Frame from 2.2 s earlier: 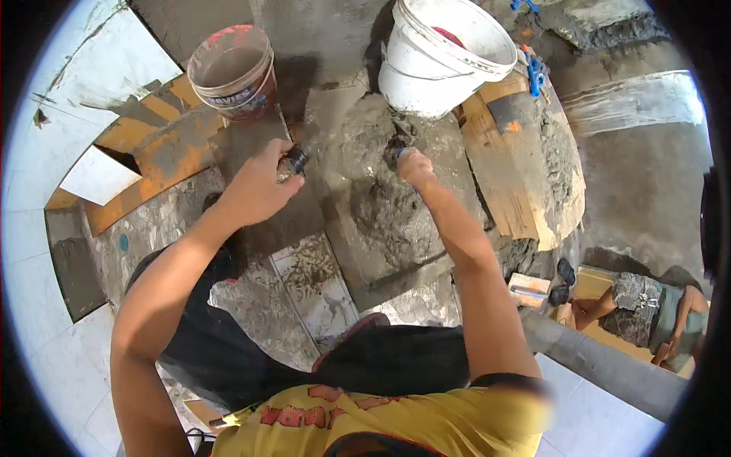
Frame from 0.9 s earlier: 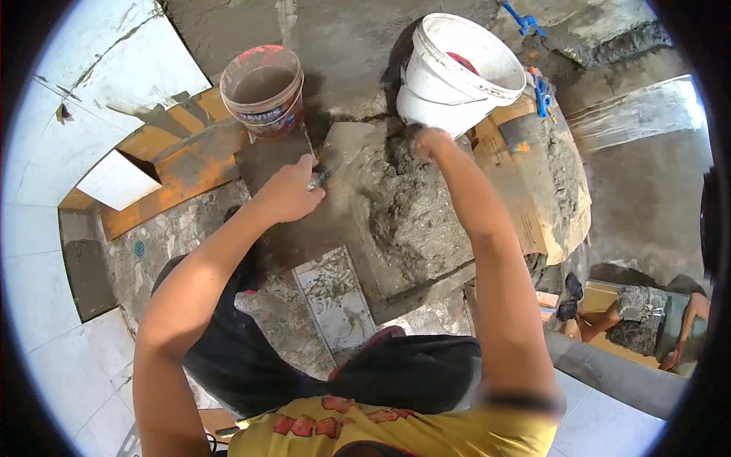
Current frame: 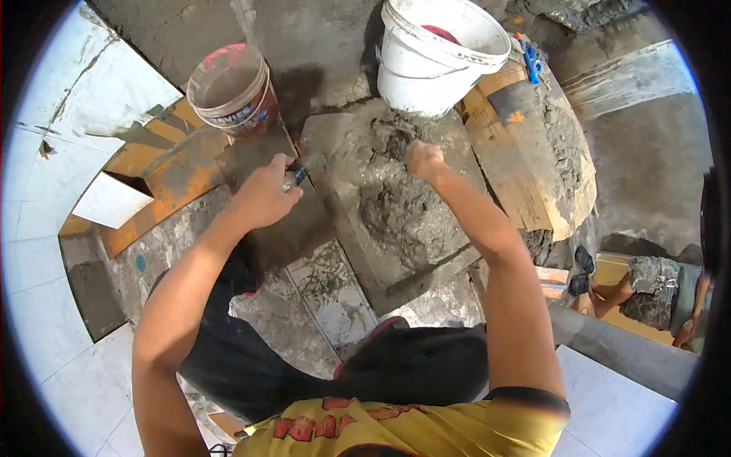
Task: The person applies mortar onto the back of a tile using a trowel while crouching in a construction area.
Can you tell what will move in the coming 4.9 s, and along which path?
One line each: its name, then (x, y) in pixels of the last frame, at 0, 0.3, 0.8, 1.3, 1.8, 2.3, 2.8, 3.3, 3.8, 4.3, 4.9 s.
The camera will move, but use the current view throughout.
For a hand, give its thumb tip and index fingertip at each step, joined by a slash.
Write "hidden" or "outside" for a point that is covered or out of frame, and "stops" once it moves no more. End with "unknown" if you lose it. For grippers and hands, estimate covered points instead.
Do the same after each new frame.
blue-handled trowel: (402, 146) (429, 179) (405, 151) (431, 153) (442, 212) (436, 218) (449, 224) (434, 209) (423, 166) (356, 111) (421, 176)
black-handled trowel: (305, 167) (290, 166) (292, 167) (310, 166) (383, 212) (379, 203) (372, 199) (357, 196) (305, 188) (288, 161) (270, 157)
left hand: (297, 191)/(288, 164) (282, 188)/(272, 160) (288, 189)/(277, 160) (304, 185)/(296, 157) (366, 231)/(382, 209) (369, 227)/(374, 198) (357, 223)/(369, 198) (319, 220)/(355, 194) (288, 218)/(286, 183) (276, 189)/(266, 150) (259, 189)/(251, 152)
right hand: (415, 158)/(415, 154) (458, 191)/(453, 184) (422, 160)/(424, 143) (446, 162)/(451, 162) (442, 217)/(440, 224) (448, 230)/(450, 225) (463, 249)/(466, 234) (444, 227)/(451, 226) (436, 184)/(443, 176) (370, 121)/(372, 116) (448, 183)/(448, 174)

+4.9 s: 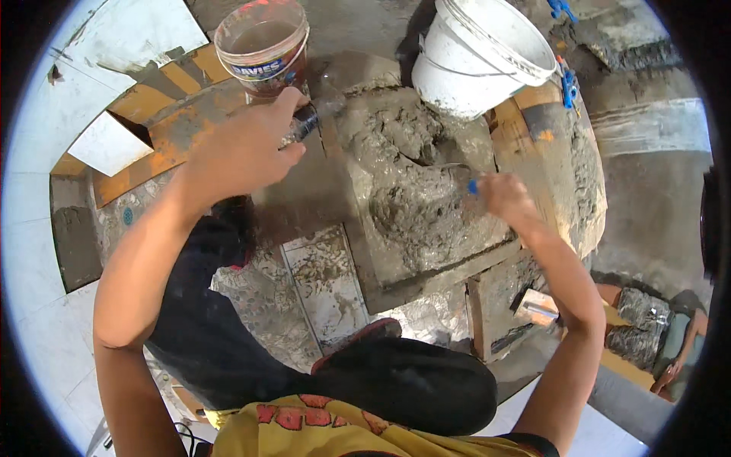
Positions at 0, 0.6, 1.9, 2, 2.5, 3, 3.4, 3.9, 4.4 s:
blue-handled trowel: (459, 179) (392, 115) (346, 176) (352, 176) (406, 203) (442, 197) (446, 216) (429, 221) (420, 202)
black-handled trowel: (315, 111) (316, 112) (337, 125) (350, 125) (349, 117) (359, 141) (341, 146) (380, 158) (361, 137)
left hand: (293, 143)/(294, 101) (300, 141)/(299, 101) (315, 152)/(318, 101) (328, 151)/(330, 99) (327, 142)/(329, 99) (334, 167)/(345, 121) (311, 176)/(314, 125) (368, 191)/(353, 147) (355, 162)/(343, 124)
right hand: (486, 193)/(488, 183) (420, 119)/(416, 112) (342, 184)/(344, 191) (348, 184)/(351, 191) (406, 206)/(405, 225) (434, 211)/(437, 219) (439, 223)/(441, 233) (430, 228)/(437, 236) (416, 216)/(428, 222)

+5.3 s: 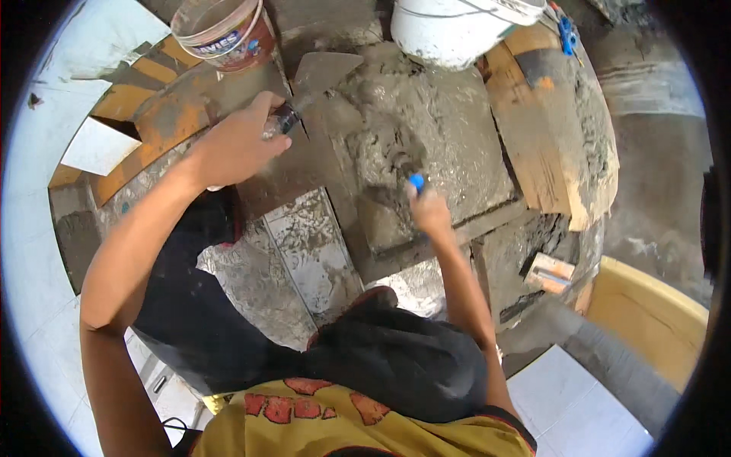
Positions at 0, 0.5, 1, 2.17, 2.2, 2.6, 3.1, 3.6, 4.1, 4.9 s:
blue-handled trowel: (411, 175) (416, 193) (418, 194) (460, 187) (457, 188) (495, 206) (476, 157) (422, 96) (434, 92) (445, 157)
black-handled trowel: (299, 105) (287, 99) (322, 113) (400, 190) (399, 189) (363, 163) (349, 141) (326, 163) (318, 157) (312, 141)
left hand: (285, 134)/(276, 100) (274, 128)/(270, 89) (309, 137)/(303, 103) (375, 229)/(399, 192) (375, 229)/(399, 192) (331, 198)/(362, 166) (321, 184)/(351, 145) (293, 208)/(334, 174) (279, 205)/(321, 167) (273, 175)/(310, 144)
right hand: (407, 181)/(423, 190) (411, 200)/(426, 207) (420, 202)/(431, 209) (474, 216)/(474, 209) (472, 216)/(473, 210) (501, 236)/(507, 226) (478, 179)/(482, 194) (415, 104)/(420, 111) (436, 101)/(434, 100) (452, 181)/(456, 171)

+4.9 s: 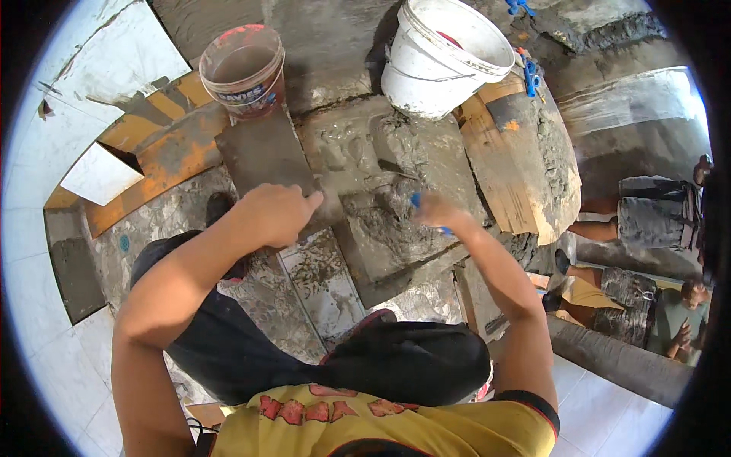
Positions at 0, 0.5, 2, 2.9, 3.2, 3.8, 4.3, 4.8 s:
blue-handled trowel: (411, 194) (407, 192) (324, 187) (330, 198) (322, 179) (375, 179) (391, 181) (426, 173)
black-handled trowel: (316, 193) (299, 134) (312, 128) (307, 146) (308, 144) (319, 148) (302, 155) (327, 168)
left hand: (288, 222)/(314, 195) (284, 157)/(292, 116) (298, 156)/(307, 113) (295, 172)/(302, 129) (296, 172)/(305, 128) (305, 171)/(315, 134) (285, 180)/(297, 142) (309, 199)/(318, 154)
right hand: (419, 213)/(421, 204) (415, 213)/(421, 197) (320, 187)/(326, 208) (328, 201)/(328, 216) (318, 182)/(321, 199) (370, 177)/(368, 195) (389, 195)/(398, 199) (447, 188)/(447, 187)

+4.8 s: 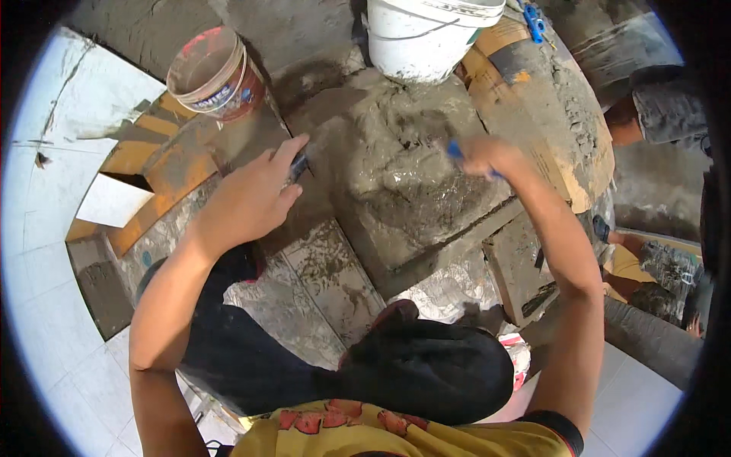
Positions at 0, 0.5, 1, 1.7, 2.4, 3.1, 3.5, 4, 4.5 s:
blue-handled trowel: (445, 144) (444, 140) (447, 145) (433, 115) (430, 149) (437, 163) (460, 141) (495, 167) (433, 116)
black-handled trowel: (308, 153) (278, 161) (268, 162) (287, 157) (280, 175) (281, 174) (304, 163) (319, 160) (298, 161)
left hand: (291, 189)/(298, 139) (264, 197)/(268, 146) (253, 199)/(257, 149) (271, 190)/(278, 146) (264, 208)/(271, 163) (268, 211)/(276, 165) (287, 200)/(298, 155) (298, 195)/(312, 150) (283, 193)/(290, 153)
right hand: (472, 159)/(472, 158) (468, 155)/(470, 151) (469, 163)/(470, 155) (449, 128)/(454, 123) (442, 163)/(443, 156) (455, 176)/(459, 167) (473, 154)/(477, 149) (502, 179)/(505, 178) (457, 129)/(457, 123)

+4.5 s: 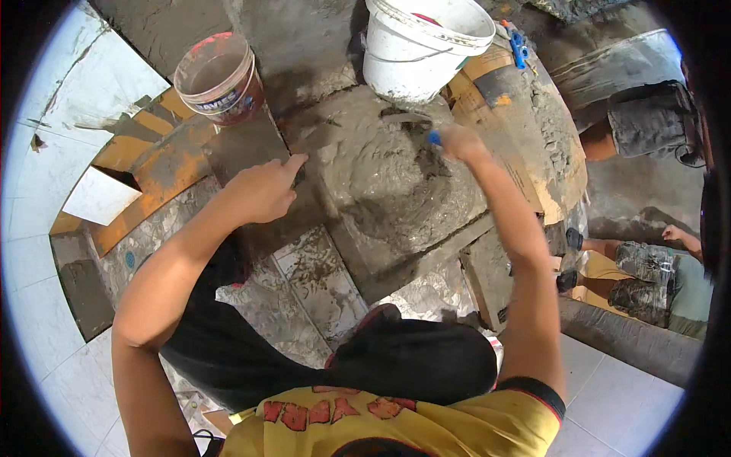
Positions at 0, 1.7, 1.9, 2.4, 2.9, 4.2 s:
blue-handled trowel: (426, 133) (427, 191) (432, 190) (428, 175) (415, 196) (449, 204)
black-handled trowel: (305, 165) (310, 143) (302, 147) (298, 148) (314, 158) (328, 178)
left hand: (288, 193)/(298, 156) (305, 163)/(320, 128) (287, 170)/(296, 127) (279, 177)/(289, 135) (295, 183)/(306, 142) (309, 199)/(324, 160)
right hand: (448, 146)/(448, 141) (446, 209)/(450, 194) (443, 205)/(456, 199) (435, 180)/(448, 182) (419, 205)/(435, 204) (452, 215)/(469, 209)

